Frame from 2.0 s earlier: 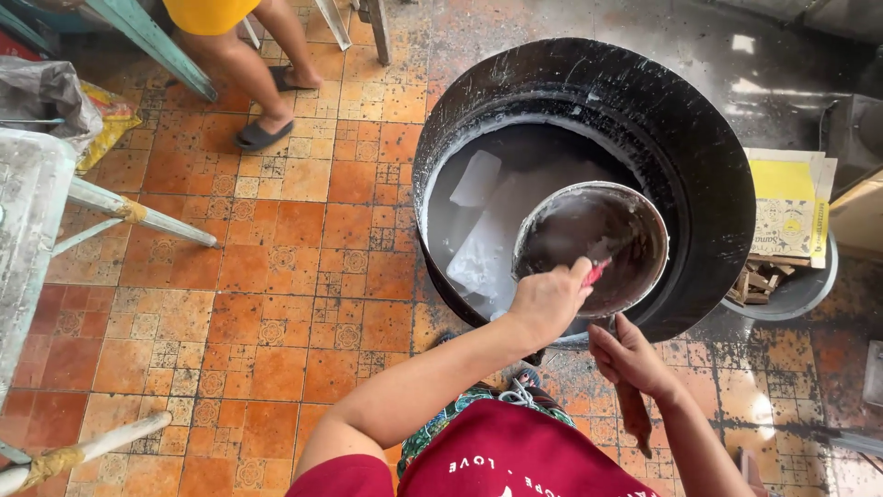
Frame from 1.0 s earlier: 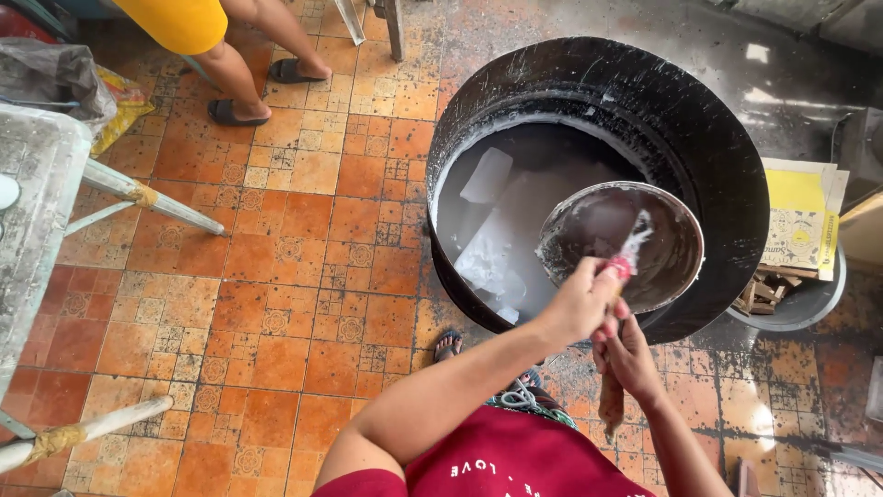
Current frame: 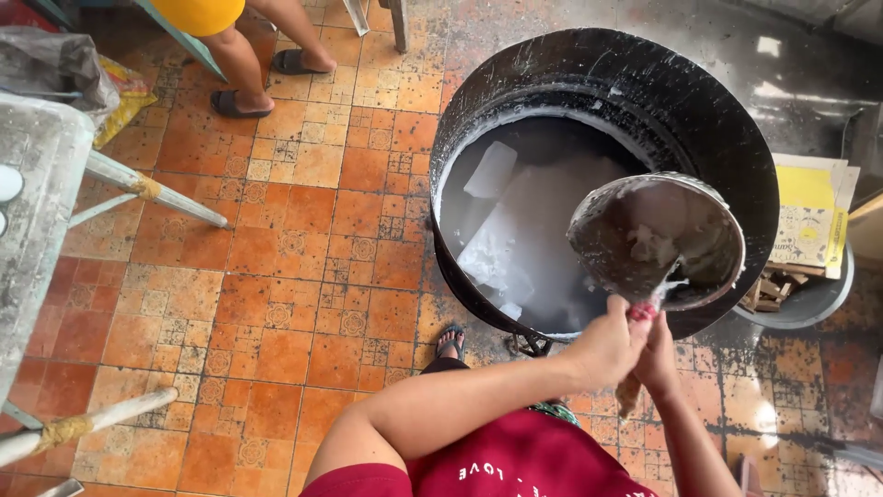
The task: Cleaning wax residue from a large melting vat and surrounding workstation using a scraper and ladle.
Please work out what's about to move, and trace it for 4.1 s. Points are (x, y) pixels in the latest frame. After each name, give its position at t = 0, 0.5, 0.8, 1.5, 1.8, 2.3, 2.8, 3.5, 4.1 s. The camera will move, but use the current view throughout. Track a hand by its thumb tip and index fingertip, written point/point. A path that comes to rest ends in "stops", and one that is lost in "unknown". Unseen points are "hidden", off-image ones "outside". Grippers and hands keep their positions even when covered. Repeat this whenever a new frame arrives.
metal ladle pot with wooden handle: (655, 246) (631, 246) (602, 262) (593, 263) (593, 260) (613, 248) (608, 256) (599, 267) (598, 263)
red-handled metal scraper: (647, 306) (642, 243) (620, 243) (579, 244) hidden hidden hidden (567, 270) (594, 255)
left hand: (644, 323)/(627, 318) (639, 260)/(634, 260) (611, 254)/(608, 258) (578, 245)/(568, 241) (583, 274)/(575, 275) (595, 277)/(591, 277) (602, 290)/(602, 295) (573, 266)/(551, 263) (587, 268)/(581, 251)
right hand: (626, 323)/(630, 312) (620, 331)/(622, 317) (600, 333)/(600, 326) (589, 328)/(589, 319) (593, 329)/(603, 309) (612, 317)/(615, 303) (612, 331)/(611, 317) (601, 349)/(608, 323) (603, 339)/(606, 322)

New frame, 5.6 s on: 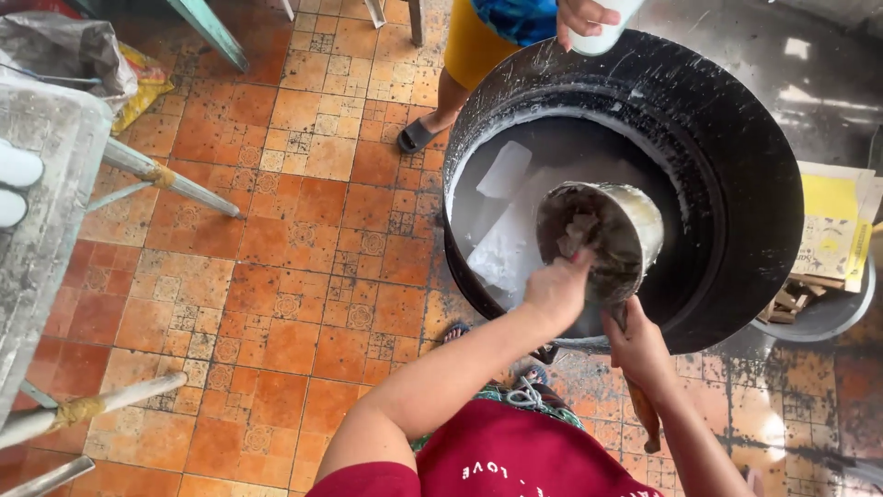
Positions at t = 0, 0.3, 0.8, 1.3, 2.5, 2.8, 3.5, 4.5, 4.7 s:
metal ladle pot with wooden handle: (603, 250) (620, 244) (617, 246) (616, 242) (607, 263) (591, 268) (590, 258) (597, 250) (605, 224)
red-handled metal scraper: (582, 257) (593, 269) (587, 268) (599, 277) (556, 234) (585, 214) (578, 204) (556, 211) (551, 202)
left hand: (579, 275)/(585, 261) (578, 288)/(598, 271) (584, 284)/(600, 273) (596, 292)/(607, 281) (541, 234)/(545, 231) (561, 216)/(580, 204) (561, 204)/(566, 192) (541, 212)/(543, 201) (538, 209)/(533, 200)
right hand: (604, 319)/(608, 310) (617, 318)/(626, 298) (616, 317)/(620, 308) (613, 317)/(616, 306) (649, 313)/(655, 298) (638, 306)/(633, 319) (637, 297)/(632, 309) (639, 292)/(640, 289) (634, 284)/(644, 280)

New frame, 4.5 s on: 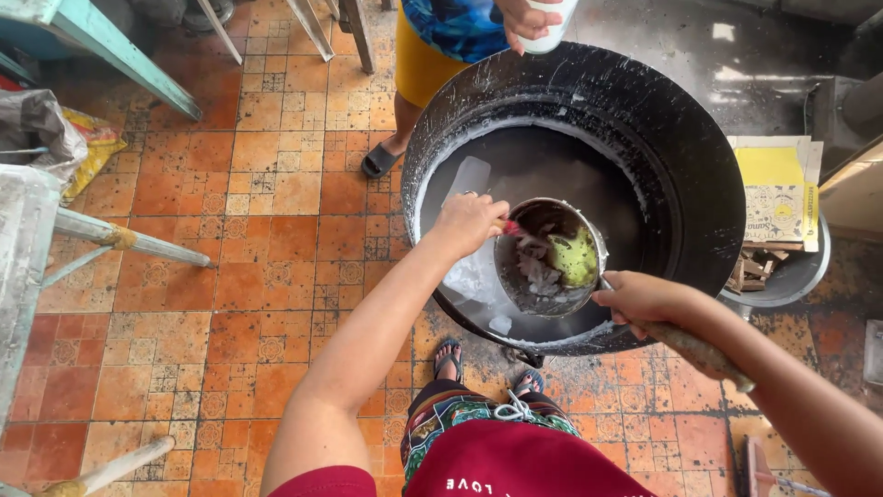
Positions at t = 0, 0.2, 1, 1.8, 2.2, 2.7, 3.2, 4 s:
metal ladle pot with wooden handle: (555, 261) (558, 235) (550, 243) (545, 245) (537, 218) (537, 234) (540, 244) (548, 237)
red-handled metal scraper: (512, 228) (505, 220) (515, 253) (514, 266) (514, 270) (516, 281) (495, 232) (500, 241)
left hand: (498, 231)/(498, 220) (494, 229)/(487, 221) (500, 271)/(498, 260) (519, 272)/(503, 277) (518, 268)/(519, 286) (516, 291)/(510, 281) (496, 251)/(480, 246) (502, 251)/(489, 235)
right hand: (599, 297)/(601, 292) (593, 290)/(603, 284) (581, 285)/(595, 271) (573, 290)/(588, 270) (584, 278)/(586, 269) (556, 292)/(569, 301) (562, 299)/(572, 314) (578, 289)/(586, 300)

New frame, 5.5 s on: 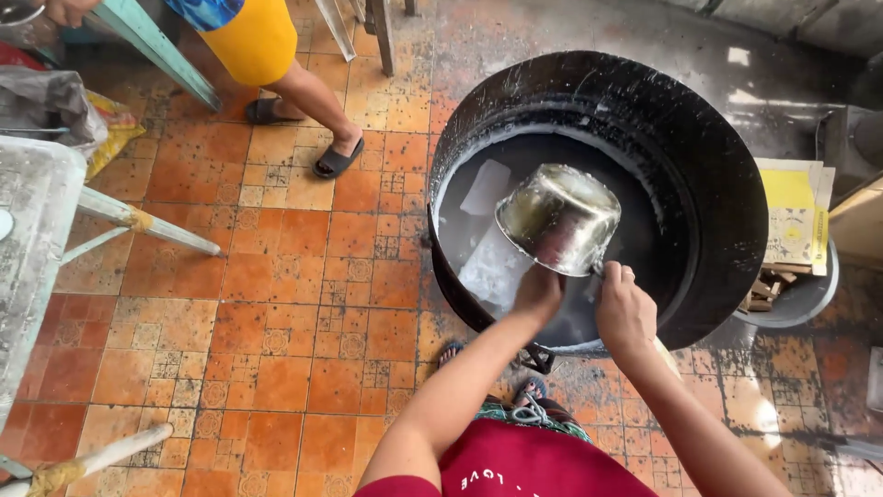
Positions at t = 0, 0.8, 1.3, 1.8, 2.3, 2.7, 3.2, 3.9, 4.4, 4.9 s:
metal ladle pot with wooden handle: (560, 224) (598, 243) (597, 234) (588, 230) (614, 224) (613, 236) (613, 239) (618, 238) (610, 243) (601, 252)
red-handled metal scraper: (550, 255) (553, 262) (578, 277) (538, 240) (533, 215) (520, 232) (528, 231) (525, 246) (487, 224) (575, 297)
left hand: (560, 276)/(559, 279) (552, 276)/(543, 268) (576, 287)/(574, 280) (542, 250)/(527, 244) (541, 231)/(527, 221) (527, 242)/(516, 249) (533, 242)/(525, 247) (528, 260)/(522, 244) (490, 236)/(479, 227) (569, 307)/(569, 296)
right hand: (606, 284)/(612, 274) (611, 305)/(615, 308) (611, 294)/(611, 287) (607, 297)/(613, 294) (630, 293)/(645, 284) (636, 296)/(653, 291) (634, 294)/(655, 285) (644, 295)/(664, 280) (623, 295)/(612, 306) (613, 309)/(612, 322)

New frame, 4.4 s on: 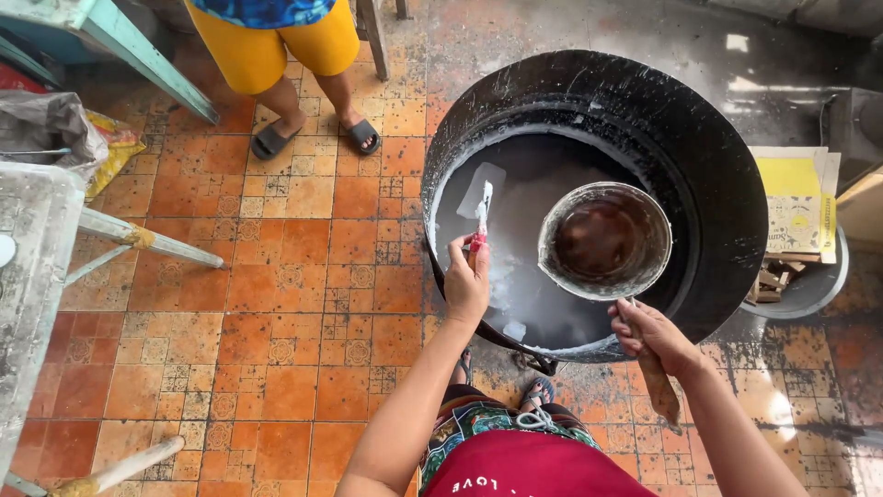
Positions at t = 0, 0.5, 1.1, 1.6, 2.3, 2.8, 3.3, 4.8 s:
metal ladle pot with wooden handle: (607, 247) (599, 256) (586, 258) (600, 242) (608, 235) (605, 245) (612, 240) (600, 228)
red-handled metal scraper: (480, 233) (573, 305) (596, 271) (635, 256) (637, 258) (640, 283) (577, 276) (536, 261)
left hand: (484, 246)/(473, 236) (567, 316)/(567, 304) (602, 281)/(589, 275) (644, 270)/(639, 267) (648, 261)/(639, 271) (645, 294)/(633, 299) (585, 294)/(567, 294) (541, 277)/(530, 262)
right hand: (622, 300)/(611, 311) (613, 314)/(612, 327) (591, 320)/(604, 340) (605, 327)/(603, 338) (608, 306)/(610, 312) (614, 308)/(617, 310) (616, 300)/(626, 329) (603, 288)/(600, 296)

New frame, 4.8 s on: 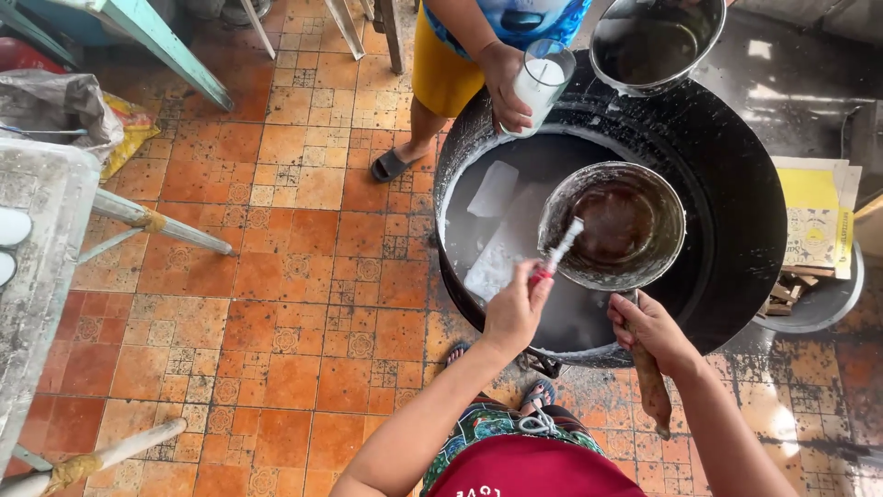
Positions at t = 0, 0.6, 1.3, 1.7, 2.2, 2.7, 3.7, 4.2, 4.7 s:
metal ladle pot with wooden handle: (614, 235) (629, 262) (615, 274) (618, 278) (621, 280) (621, 280) (613, 280) (627, 274) (625, 275)
red-handled metal scraper: (548, 265) (498, 283) (437, 352) (484, 322) (457, 338) (516, 343) (462, 248) (505, 203) (514, 243)
left hand: (552, 282)/(541, 266) (492, 305)/(490, 285) (439, 375)/(440, 347) (481, 315)/(478, 343) (457, 333)/(453, 367) (500, 339)/(494, 349) (462, 266)/(455, 261) (490, 216)/(500, 211) (498, 261)/(501, 242)
right hand: (615, 295)/(611, 303) (626, 320)/(626, 328) (611, 324)/(609, 331) (611, 329)/(611, 336) (615, 329)/(612, 338) (615, 328)/(611, 333) (608, 328)/(608, 333) stops

